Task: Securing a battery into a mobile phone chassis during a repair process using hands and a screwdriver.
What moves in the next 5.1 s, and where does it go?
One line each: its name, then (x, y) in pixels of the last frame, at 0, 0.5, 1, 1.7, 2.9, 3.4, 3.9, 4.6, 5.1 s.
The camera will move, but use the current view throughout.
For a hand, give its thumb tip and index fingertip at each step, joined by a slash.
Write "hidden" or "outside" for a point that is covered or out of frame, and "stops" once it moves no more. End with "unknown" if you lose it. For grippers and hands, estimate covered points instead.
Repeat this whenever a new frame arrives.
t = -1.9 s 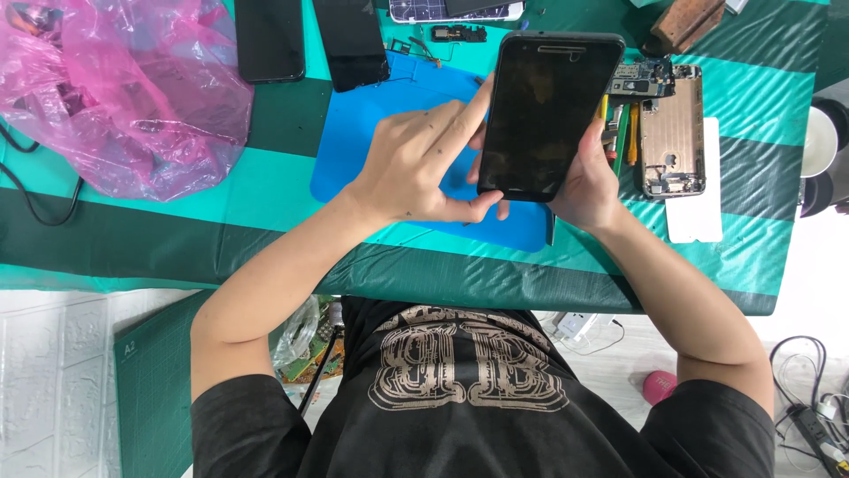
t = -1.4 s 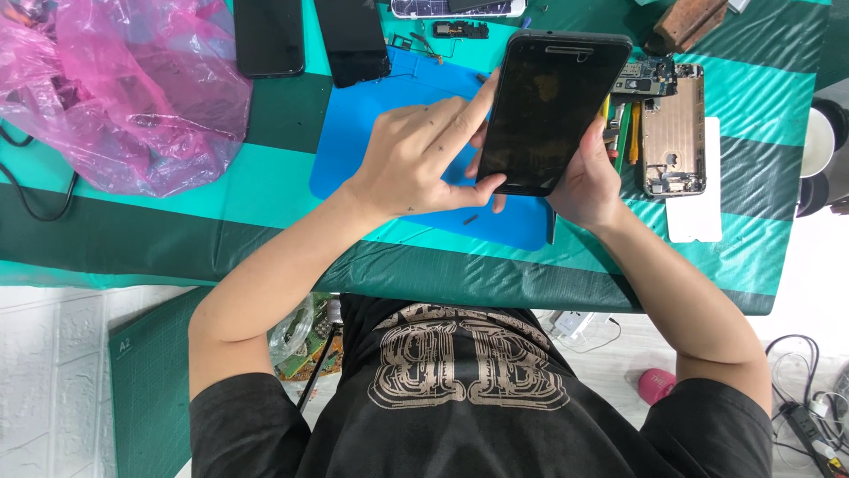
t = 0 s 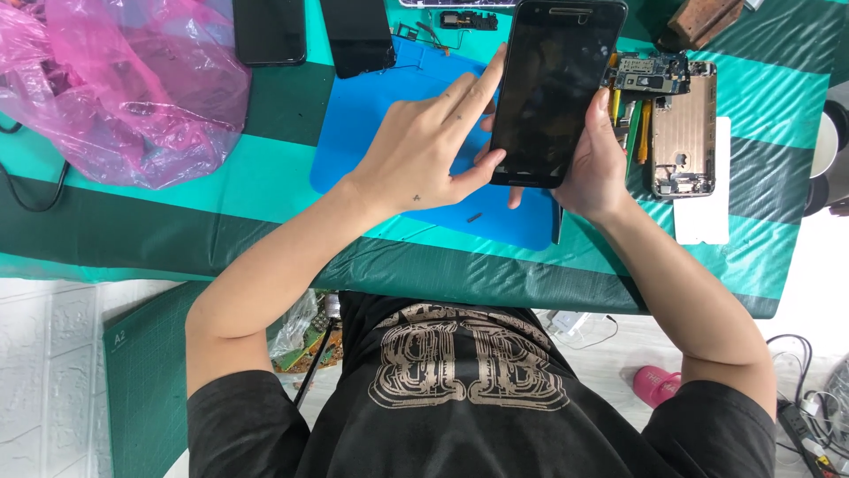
dark gray smartphone: (553, 93) (555, 92) (554, 92) (557, 89) (490, 105) (475, 133) stops
left hand: (506, 149)/(506, 60) (511, 167)/(507, 58) (510, 192)/(505, 55) (514, 168)/(510, 63) (517, 152)/(504, 58) (451, 71)/(527, 77) (455, 64)/(531, 101) (455, 72)/(528, 83) (456, 73)/(527, 79)
right hand: (599, 99)/(502, 81) (600, 100)/(500, 89) (603, 97)/(501, 77) (606, 99)/(514, 71) (600, 259)/(619, 244) (587, 311)/(597, 290) (605, 324)/(603, 307) (644, 369)/(629, 357) (721, 447)/(689, 443)

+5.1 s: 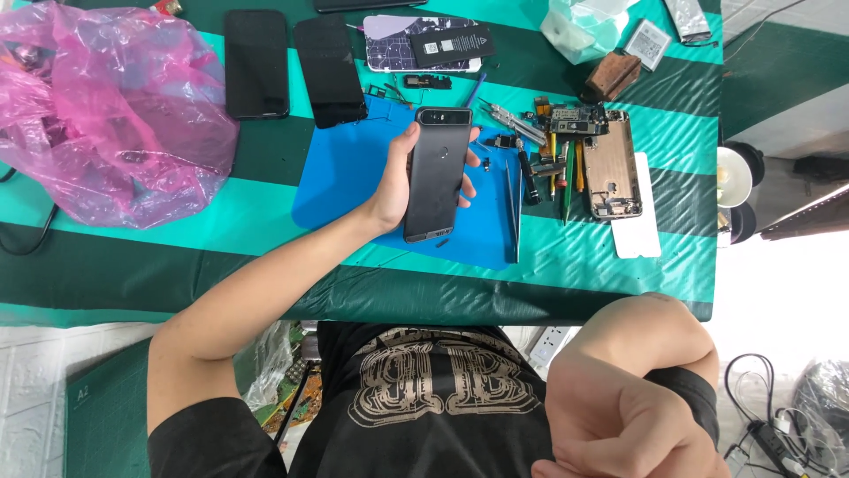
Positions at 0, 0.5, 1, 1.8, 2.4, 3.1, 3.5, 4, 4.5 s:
dark gray smartphone: (436, 174) (436, 174) (435, 173) (434, 174) (400, 137) (453, 134) (448, 133) (445, 137) (453, 138)
black precision screwdriver: (528, 174) (528, 174) (528, 174) (528, 174) (528, 174) (542, 150) (566, 129) (579, 121) (528, 126)
left hand: (417, 123)/(476, 127) (411, 124)/(476, 132) (410, 122)/(476, 131) (408, 122)/(474, 131) (435, 123)/(389, 94) (452, 152)/(437, 101) (450, 146)/(433, 119) (455, 159)/(411, 97) (465, 168)/(438, 102)
right hand: (673, 431)/(645, 430) (526, 471)/outside (468, 468)/outside (466, 472)/outside (520, 125)/(524, 127) (534, 148)/(524, 143) (558, 115)/(535, 116) (553, 108)/(557, 99) (500, 151)/(519, 135)

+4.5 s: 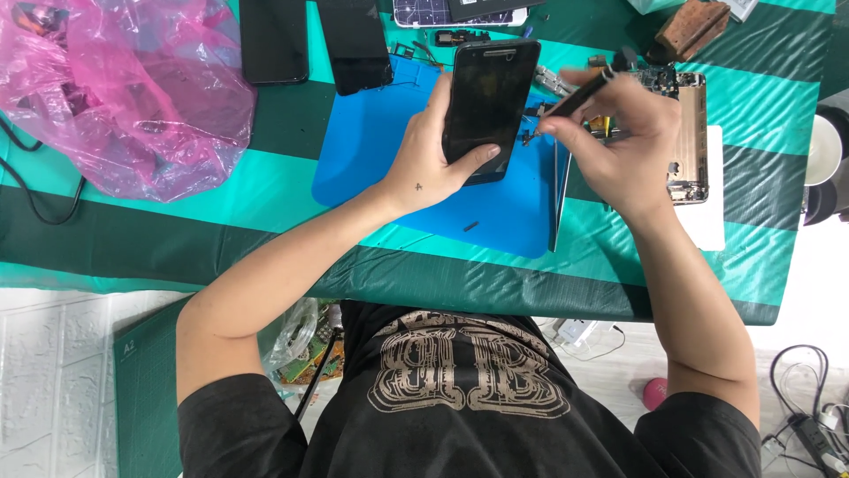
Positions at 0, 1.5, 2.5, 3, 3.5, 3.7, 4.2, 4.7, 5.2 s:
dark gray smartphone: (487, 110) (489, 167) (485, 170) (485, 170) (488, 168) (486, 167) (495, 159) (488, 82) (497, 94)
black precision screwdriver: (578, 97) (508, 140) (503, 147) (504, 143) (508, 138) (509, 141) (606, 72) (598, 82) (587, 107)
left hand: (499, 146)/(472, 66) (469, 205)/(504, 115) (467, 201)/(496, 144) (467, 202)/(495, 143) (469, 204)/(501, 120) (469, 203)/(500, 121) (473, 202)/(501, 121) (502, 140)/(454, 54) (505, 149)/(459, 71)
right hand: (541, 127)/(566, 108) (501, 152)/(501, 114) (495, 164)/(498, 122) (492, 159)/(504, 114) (493, 158)/(506, 108) (494, 162)/(507, 113) (568, 80)/(664, 17) (556, 113)/(654, 21) (571, 113)/(635, 95)

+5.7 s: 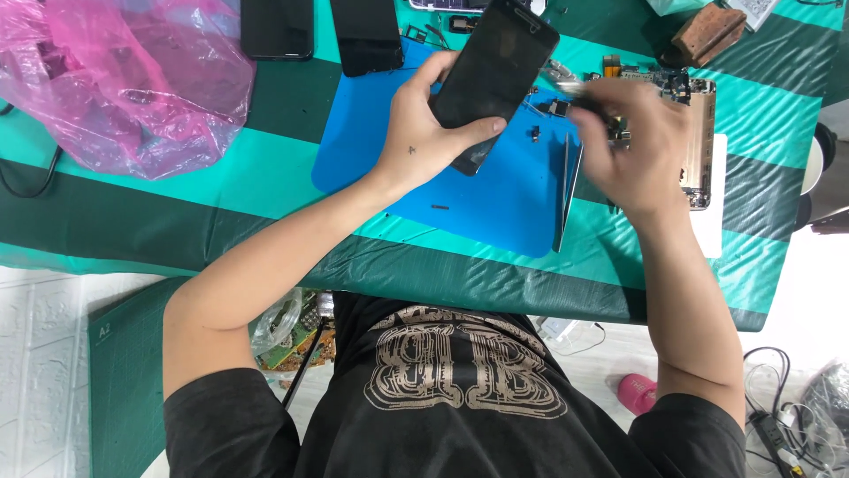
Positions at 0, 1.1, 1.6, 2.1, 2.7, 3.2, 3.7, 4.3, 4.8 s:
black precision screwdriver: (594, 109) (550, 127) (647, 161) (655, 170) (557, 124) (554, 115) (548, 117) (577, 109) (564, 118)
left hand: (503, 121)/(481, 65) (504, 111)/(468, 52) (499, 107)/(466, 50) (497, 104)/(459, 44) (497, 107)/(459, 49) (498, 109)/(461, 52) (498, 111)/(461, 52) (494, 106)/(479, 47) (494, 110)/(482, 55)
right hand: (575, 107)/(587, 86) (538, 124)/(568, 141) (613, 153)/(589, 144) (621, 142)/(596, 135) (556, 132)/(557, 143) (564, 135)/(577, 163) (549, 129)/(574, 161) (566, 114)/(578, 69) (563, 118)/(543, 94)

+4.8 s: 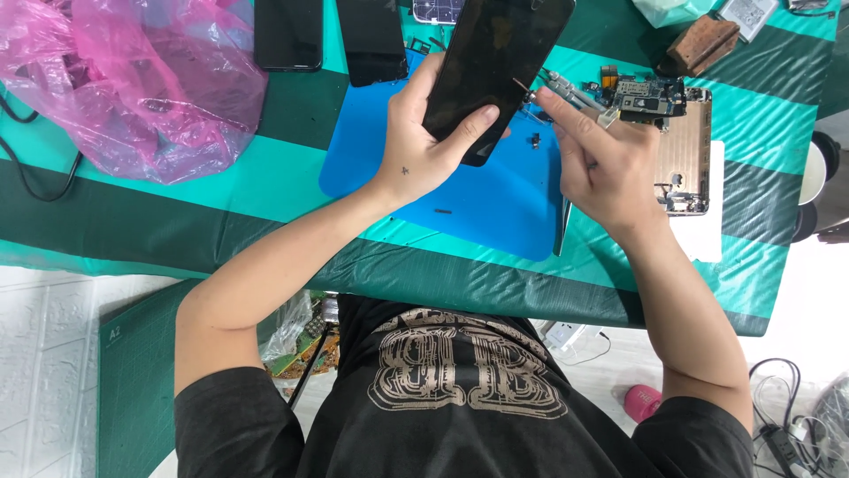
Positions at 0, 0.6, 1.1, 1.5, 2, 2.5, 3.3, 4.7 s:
dark gray smartphone: (496, 70) (495, 72) (489, 72) (504, 82) (517, 113) (511, 114) (508, 112) (515, 116)
black precision screwdriver: (562, 121) (566, 125) (558, 130) (610, 119) (613, 134) (591, 150) (592, 150) (577, 162)
left hand: (494, 112)/(482, 60) (496, 113)/(484, 69) (491, 105)/(482, 61) (496, 117)/(486, 65) (518, 152)/(501, 95) (510, 146)/(470, 47) (511, 143)/(470, 43) (514, 151)/(482, 57)
right hand: (562, 121)/(542, 98) (563, 119)/(544, 99) (563, 122)/(541, 102) (598, 109)/(610, 101) (607, 127)/(595, 109) (553, 149)/(568, 137) (552, 144)/(571, 132) (548, 151)/(539, 161)

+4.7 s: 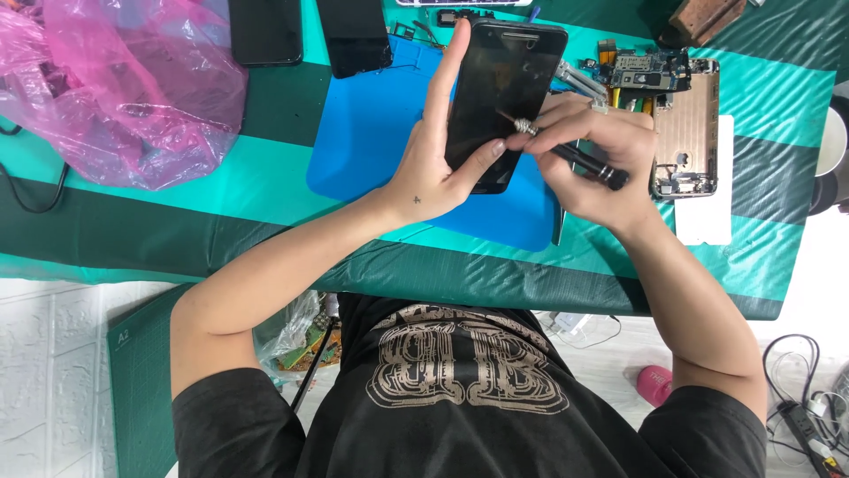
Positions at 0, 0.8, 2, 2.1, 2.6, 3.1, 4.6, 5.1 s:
dark gray smartphone: (501, 104) (503, 103) (499, 103) (497, 102) (495, 99) (478, 117) (448, 145) (449, 145)
black precision screwdriver: (568, 151) (583, 143) (567, 148) (564, 149) (599, 124) (598, 120) (515, 132) (513, 136)
left hand: (502, 141)/(462, 42) (504, 140)/(465, 44) (502, 135)/(462, 43) (502, 134)/(460, 41) (501, 132)/(457, 25) (489, 129)/(472, 57) (457, 185)/(464, 100) (456, 187)/(461, 109)
right hand: (537, 140)/(527, 152) (553, 133)/(547, 144) (548, 135)/(531, 142) (544, 134)/(529, 140) (589, 115)/(561, 117) (555, 103)/(575, 100) (494, 153)/(513, 107) (501, 146)/(511, 128)

